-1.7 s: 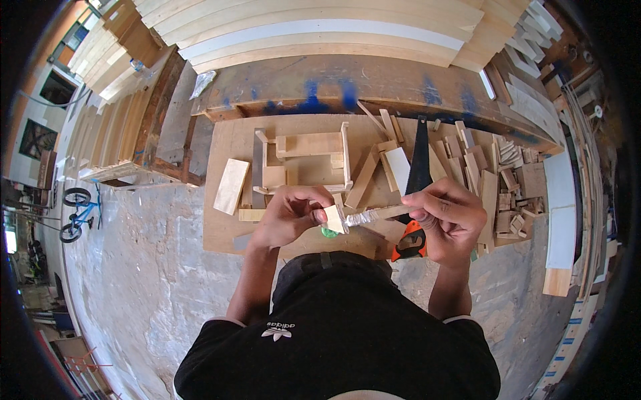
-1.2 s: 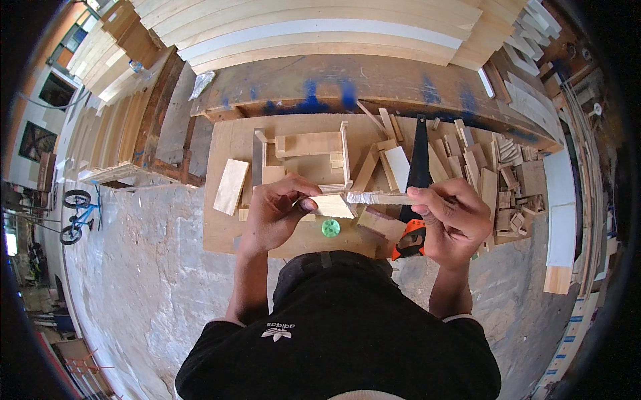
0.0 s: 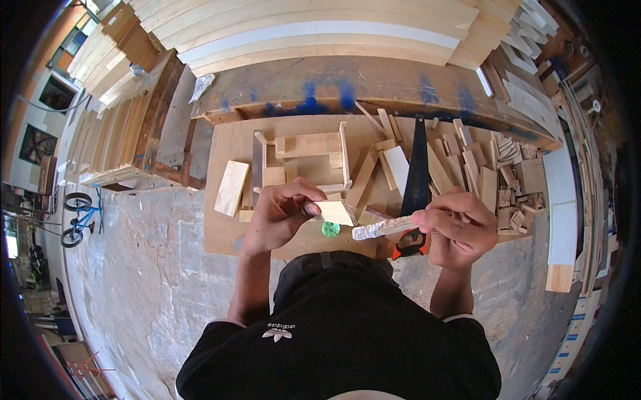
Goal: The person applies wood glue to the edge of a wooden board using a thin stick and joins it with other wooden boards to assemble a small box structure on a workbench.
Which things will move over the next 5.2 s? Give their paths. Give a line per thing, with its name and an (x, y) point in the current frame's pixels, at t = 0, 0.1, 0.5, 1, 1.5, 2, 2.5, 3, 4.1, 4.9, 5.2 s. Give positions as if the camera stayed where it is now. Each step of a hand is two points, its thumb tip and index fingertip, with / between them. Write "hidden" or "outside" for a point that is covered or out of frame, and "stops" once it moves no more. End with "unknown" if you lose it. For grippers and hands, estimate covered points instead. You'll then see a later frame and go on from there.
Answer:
thin wooden glue stick: (388, 227) (385, 215) (390, 223) (381, 203) (381, 208) (381, 207) (377, 193) (365, 207) (369, 187) (360, 210) (370, 231)
narrow wooden board: (324, 209) (325, 210) (325, 210) (328, 216) (329, 213) (308, 201) (277, 181) (269, 183) (305, 188) (333, 219) (317, 215)
left hand: (319, 212)/(325, 202) (320, 213)/(326, 204) (320, 213)/(326, 204) (324, 216)/(329, 207) (324, 213)/(328, 205) (307, 205)/(314, 194) (277, 182)/(282, 176) (269, 183)/(271, 180) (313, 192)/(316, 187) (329, 223)/(334, 218) (319, 216)/(322, 211)
right hand: (417, 214)/(417, 211) (419, 210)/(416, 207) (430, 204)/(418, 203) (420, 199)/(410, 190) (412, 200)/(408, 195) (410, 196)/(409, 197) (408, 188)/(406, 191) (395, 211)/(396, 200) (397, 188)/(393, 173) (392, 208)/(382, 198) (397, 223)/(390, 213)

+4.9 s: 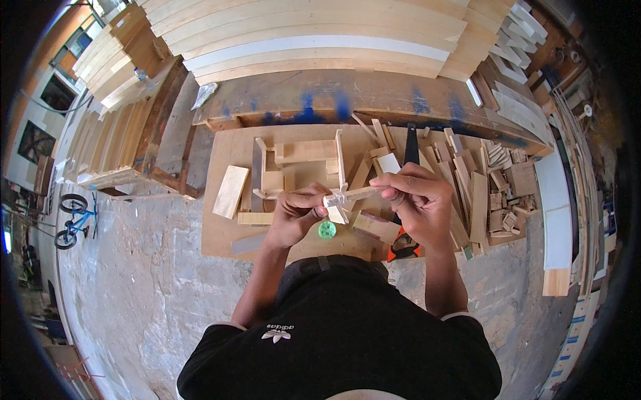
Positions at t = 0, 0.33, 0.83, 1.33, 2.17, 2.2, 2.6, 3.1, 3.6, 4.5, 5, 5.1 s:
thin wooden glue stick: (357, 194) (367, 216) (341, 228) (332, 228) hidden hidden hidden (332, 231) stops
narrow wooden board: (332, 208) (316, 206) (281, 213) (280, 228) (297, 207) (297, 207) (303, 195) stops
left hand: (328, 212)/(333, 207) (318, 207)/(321, 202) (267, 208)/(265, 204) (252, 228)/(252, 230) (283, 207)/(284, 211) (283, 205)/(284, 210) (273, 216)/(269, 219) (253, 207)/(249, 201) (247, 203)/(245, 196) (271, 199)/(270, 196) stops
right hand: (386, 191)/(377, 180) (391, 206)/(384, 196) (345, 228)/(344, 226) (326, 230)/(329, 230) (312, 213)/(308, 207) (312, 211)/(308, 206) (315, 201)/(311, 197) stops

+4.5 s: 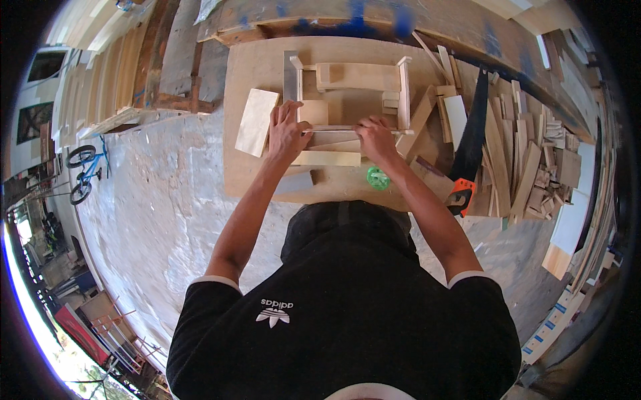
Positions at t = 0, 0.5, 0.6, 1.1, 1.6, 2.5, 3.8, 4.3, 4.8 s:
left hand: (310, 134)/(309, 130) (310, 136)/(311, 130) (310, 136)/(311, 130) (309, 133)/(307, 131) (308, 130)/(307, 129) (308, 135)/(306, 132) (309, 133)/(309, 130) (257, 117)/(258, 115) (307, 133)/(299, 123)
right hand: (361, 133)/(356, 129) (360, 135)/(355, 130) (360, 135)/(356, 130) (361, 132)/(357, 131) (366, 134)/(359, 126) (370, 132)/(363, 121) (374, 130)/(364, 115) (371, 131)/(366, 114) (374, 126)/(367, 115)

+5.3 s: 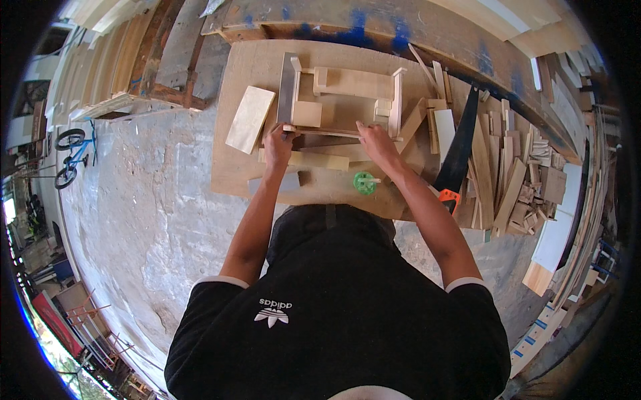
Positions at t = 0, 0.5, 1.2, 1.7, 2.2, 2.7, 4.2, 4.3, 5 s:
left hand: (296, 133)/(290, 125) (294, 140)/(286, 120) (370, 143)/(372, 133) (376, 144)/(377, 138) (377, 144)/(379, 140) (378, 145)/(377, 137) (375, 147)/(378, 142) stops
right hand: (363, 137)/(359, 121) (370, 153)/(369, 143) (382, 148)/(386, 140) (384, 145)/(386, 141) (383, 145)/(384, 146) (385, 147)/(386, 146) (385, 148)/(386, 139) stops

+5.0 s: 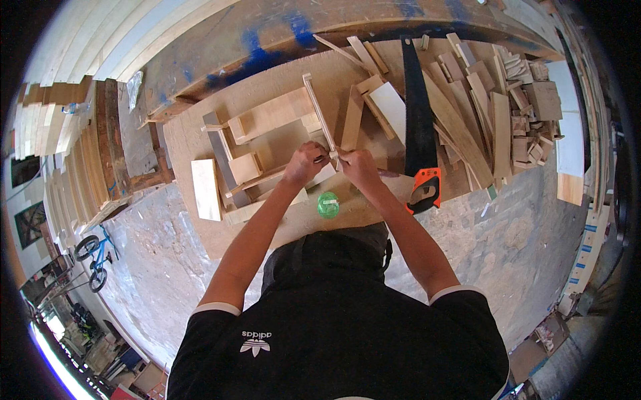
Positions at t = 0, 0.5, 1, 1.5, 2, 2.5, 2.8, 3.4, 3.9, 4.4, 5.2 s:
right hand: (339, 157)/(335, 148) (339, 157)/(339, 155) stops

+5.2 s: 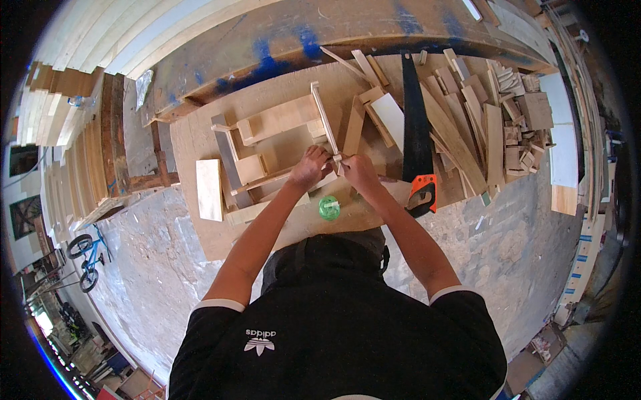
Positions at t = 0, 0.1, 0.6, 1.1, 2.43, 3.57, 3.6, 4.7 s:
left hand: (330, 165)/(331, 156) (329, 165)/(331, 156) (329, 166)/(332, 156) (328, 162)/(330, 149) (330, 161)/(331, 158) (303, 166)/(300, 159) (290, 165)/(288, 158) (254, 191)/(241, 176)
right hand: (341, 164)/(344, 165) (341, 164)/(344, 165) (341, 165)/(344, 165) (338, 164)/(341, 162) (338, 165)/(342, 163) (351, 170)/(354, 169) (350, 172)/(353, 172) (288, 174)/(282, 168)

